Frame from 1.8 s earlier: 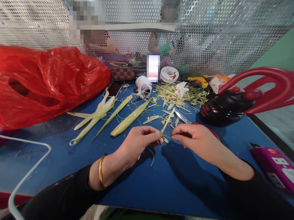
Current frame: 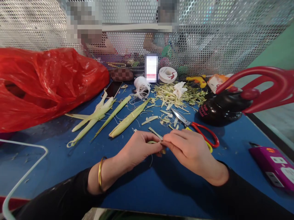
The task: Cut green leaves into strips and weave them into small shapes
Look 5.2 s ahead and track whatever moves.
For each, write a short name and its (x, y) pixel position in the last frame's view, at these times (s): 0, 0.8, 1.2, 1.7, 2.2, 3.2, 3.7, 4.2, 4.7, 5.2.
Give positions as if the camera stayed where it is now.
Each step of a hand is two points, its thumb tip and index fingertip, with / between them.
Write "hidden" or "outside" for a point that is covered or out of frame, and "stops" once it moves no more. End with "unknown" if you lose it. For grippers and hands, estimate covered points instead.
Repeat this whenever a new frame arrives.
small woven green leaf piece: (161, 143) (165, 136) (160, 135) (157, 139) (166, 150) (160, 137) (159, 138) (162, 142) (169, 149) (174, 151)
left hand: (164, 147)/(166, 149) (164, 136)/(164, 140) (160, 135)/(159, 137) (161, 145)/(162, 146) (165, 150)/(169, 153) (157, 137)/(159, 139) (161, 141)/(161, 143) (162, 147)/(165, 150) (166, 150)/(169, 153) (168, 154)/(175, 155)
right hand: (167, 140)/(164, 145) (165, 138)/(167, 148) (161, 143)/(163, 153) (165, 145)/(159, 148) (163, 139)/(167, 149) (161, 146)/(160, 150) (164, 144)/(161, 147) (166, 139)/(166, 148) (163, 136)/(166, 144) (164, 139)/(169, 147)

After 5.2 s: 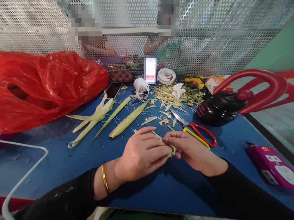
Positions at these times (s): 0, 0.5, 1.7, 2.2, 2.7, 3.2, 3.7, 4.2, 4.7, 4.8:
small woven green leaf piece: (172, 150) (165, 138) (160, 139) (158, 142) (161, 142) (159, 137) (148, 129) (148, 106) (145, 109) (147, 109)
scissors with red and yellow handles: (188, 125) (188, 125) (188, 125) (188, 125) (188, 125) (188, 125) (186, 124) (177, 130) (174, 128) (174, 129)
left hand: (166, 153)/(173, 154) (161, 138)/(162, 139) (160, 139)/(159, 140) (162, 140)/(159, 142) (162, 140)/(160, 141) (159, 136)/(157, 139) (152, 126)/(149, 129) (150, 105)/(149, 110) (150, 110)/(149, 113) (152, 111)/(151, 114)
right hand: (162, 139)/(168, 146) (160, 145)/(162, 150) (162, 147)/(161, 151) (163, 149)/(162, 151) (160, 139)/(163, 142) (172, 133)/(169, 132) (196, 132)/(190, 122) (173, 139)/(171, 124) (173, 142)/(170, 125) (172, 141)/(170, 126)

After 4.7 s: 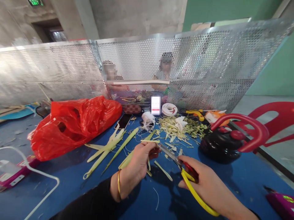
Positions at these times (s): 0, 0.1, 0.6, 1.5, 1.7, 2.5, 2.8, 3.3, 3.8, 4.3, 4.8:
small woven green leaf piece: (154, 143) (155, 143) (161, 146) (172, 168) (174, 169) (173, 171) (174, 172) (172, 179) stops
scissors with red and yellow handles: (181, 164) (181, 165) (182, 168) (192, 155) stops
left hand: (158, 144)/(157, 147) (160, 145)/(159, 148) (162, 146)/(162, 149) (174, 162)/(172, 164) (175, 164)/(174, 166) (174, 167)/(173, 167) (176, 169)/(173, 169) (174, 174)/(170, 176) (172, 177)/(170, 180) (171, 181)/(170, 185) (173, 181)/(175, 180)
right hand: (181, 180)/(176, 159) (181, 179)/(177, 160) (177, 177)/(173, 165) (175, 169)/(175, 173) (178, 168)/(180, 176) (177, 172)/(176, 171) (177, 173)/(177, 178) (176, 177)/(178, 182) (181, 175)/(182, 181) (180, 180)/(180, 184) (180, 180)/(181, 185)

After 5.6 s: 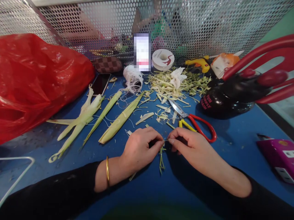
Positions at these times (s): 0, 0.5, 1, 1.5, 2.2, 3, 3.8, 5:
left hand: (161, 141)/(162, 144) (159, 140)/(162, 143) (158, 139)/(162, 142) (161, 138)/(159, 140) (162, 140)/(160, 139) (162, 144)/(164, 144) (163, 141)/(163, 141) (163, 144)/(159, 144)
right hand: (170, 139)/(170, 143) (171, 140)/(173, 146) (168, 145)/(169, 152) (168, 146)/(170, 154) (168, 139)/(172, 147) (165, 139)/(168, 145) (168, 141)/(165, 145) (168, 144)/(160, 134)

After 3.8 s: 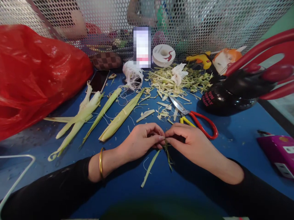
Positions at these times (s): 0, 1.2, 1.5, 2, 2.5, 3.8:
left hand: (164, 138)/(164, 138) (164, 141)/(160, 141) (159, 139)/(161, 141) (161, 140)/(161, 139) (162, 141)/(162, 140) (161, 146)/(156, 152)
right hand: (170, 138)/(166, 142) (169, 141)/(161, 131) (168, 141)/(160, 132) (168, 140)/(161, 134) (168, 137)/(160, 137) (173, 134)/(170, 137)

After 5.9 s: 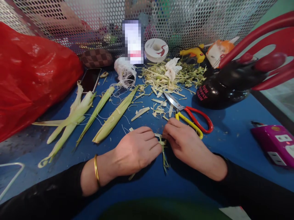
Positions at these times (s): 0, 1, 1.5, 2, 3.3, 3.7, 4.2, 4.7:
small woven green leaf piece: (163, 145) (157, 144) (156, 145) (155, 144) (154, 146) (155, 145) (156, 144) (156, 140)
left hand: (161, 146)/(155, 152) (157, 137)/(157, 140) (157, 139)/(156, 142) (156, 135)/(154, 136) (157, 137)/(160, 139) (158, 137)/(157, 138) (158, 134)/(156, 136) (160, 134)/(154, 133)
right hand: (172, 136)/(168, 142) (167, 132)/(166, 140) (167, 132)/(165, 140) (163, 133)/(165, 140) (161, 133)/(161, 139) (162, 132)/(158, 135) (165, 131)/(165, 137) (165, 135)/(165, 142)

